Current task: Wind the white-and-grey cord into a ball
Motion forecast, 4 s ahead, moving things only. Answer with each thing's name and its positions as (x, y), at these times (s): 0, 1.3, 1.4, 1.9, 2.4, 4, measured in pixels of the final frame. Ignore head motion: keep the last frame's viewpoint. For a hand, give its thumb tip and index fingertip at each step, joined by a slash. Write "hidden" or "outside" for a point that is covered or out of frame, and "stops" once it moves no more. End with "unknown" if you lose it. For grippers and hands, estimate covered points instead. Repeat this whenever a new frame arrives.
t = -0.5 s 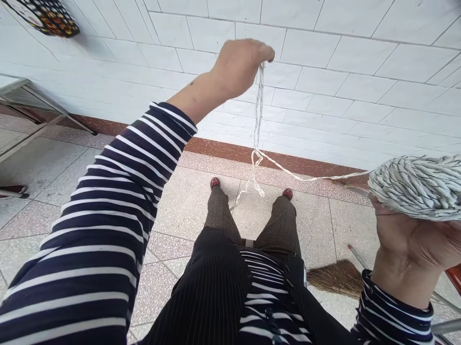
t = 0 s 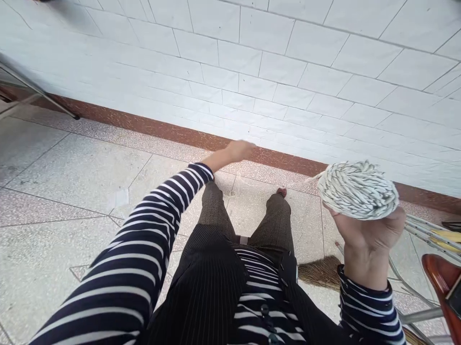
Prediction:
ball of white-and-grey cord: (358, 190) (268, 222) (268, 222) (295, 180) (261, 215) (287, 187)
left hand: (252, 151)/(259, 149) (253, 181)/(258, 185) (253, 183)/(258, 186) (252, 212)/(255, 216) (255, 194)/(257, 199) (256, 215)/(251, 223)
right hand: (379, 201)/(376, 175) (277, 227)/(269, 200) (279, 229)/(270, 201) (293, 189)/(303, 172) (266, 220)/(261, 203) (286, 191)/(296, 183)

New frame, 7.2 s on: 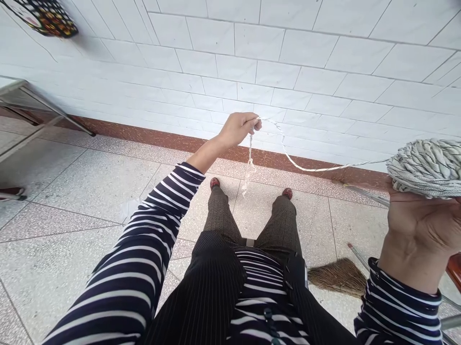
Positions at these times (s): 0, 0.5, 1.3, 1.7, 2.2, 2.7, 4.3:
ball of white-and-grey cord: (426, 169) (412, 168) (300, 175) (306, 173) (308, 165) (304, 158) (310, 162)
left hand: (259, 119)/(261, 129) (255, 147)/(254, 155) (281, 177)/(283, 182) (270, 185)/(272, 191) (264, 187)/(269, 190) (263, 207)/(264, 210) (261, 190)/(264, 193)
right hand: (460, 188)/outside (423, 184)/(430, 175) (306, 180)/(301, 166) (312, 179)/(307, 162) (309, 174)/(309, 157) (291, 173)/(306, 154) (305, 177)/(318, 148)

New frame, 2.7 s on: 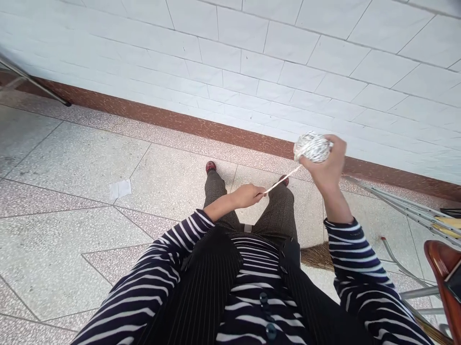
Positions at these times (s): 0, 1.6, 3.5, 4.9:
ball of white-and-grey cord: (313, 148) (322, 152) (367, 127) outside
left hand: (263, 196)/(265, 199) (262, 178)/(265, 182) (265, 166)/(269, 157) (291, 54)/(292, 74)
right hand: (297, 163)/(316, 143) (322, 169)/(340, 137) (367, 146)/(412, 108) unknown

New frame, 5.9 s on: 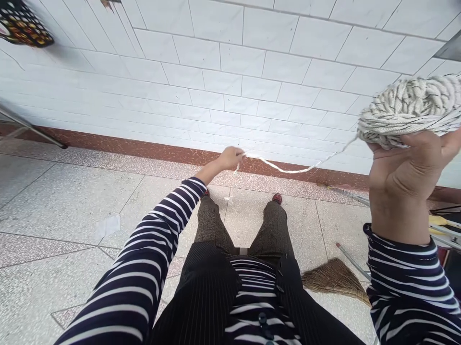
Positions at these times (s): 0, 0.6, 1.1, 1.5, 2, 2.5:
ball of white-and-grey cord: (411, 110) (289, 153) (299, 151) (296, 150) (267, 195) (257, 207)
left hand: (242, 158)/(246, 161) (274, 167)/(277, 171) (258, 184)/(262, 189) (251, 200)/(254, 205) (242, 190)/(245, 196) (250, 196)/(251, 201)
right hand: (396, 141)/(460, 98) (292, 159)/(292, 143) (303, 157)/(303, 140) (292, 160)/(304, 137) (264, 204)/(264, 187) (264, 215)/(262, 195)

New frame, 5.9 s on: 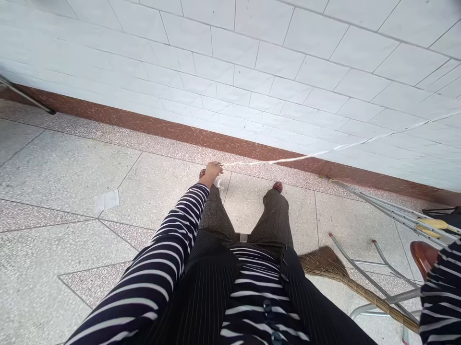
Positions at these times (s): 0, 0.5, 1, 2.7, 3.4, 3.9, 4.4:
ball of white-and-grey cord: (342, 147) outside (339, 102) (306, 124) (261, 189) (272, 175) (300, 137)
left hand: (222, 167)/(223, 167) (248, 158)/(252, 157) (280, 155)/(282, 161) (266, 176)/(269, 182) (253, 174)/(253, 180) (270, 160)/(264, 167) (272, 144)/(272, 152)

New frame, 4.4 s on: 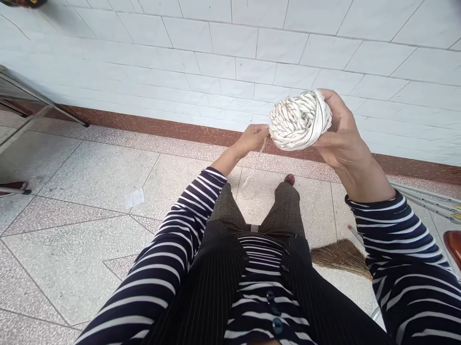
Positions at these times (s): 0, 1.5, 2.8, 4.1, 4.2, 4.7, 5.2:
ball of white-and-grey cord: (300, 120) (281, 165) (279, 183) (263, 211) (263, 211) (259, 216) (270, 194)
left hand: (274, 131)/(275, 140) (270, 177)/(269, 181) (265, 187)/(262, 195) (255, 189)/(254, 192) (255, 189)/(257, 190) (259, 200)/(259, 200) (253, 207)/(251, 213)
right hand: (305, 140)/(311, 98) (287, 177)/(286, 149) (285, 191)/(282, 167) (269, 215)/(261, 201) (269, 213)/(262, 201) (265, 218)/(258, 204) (275, 197)/(271, 187)

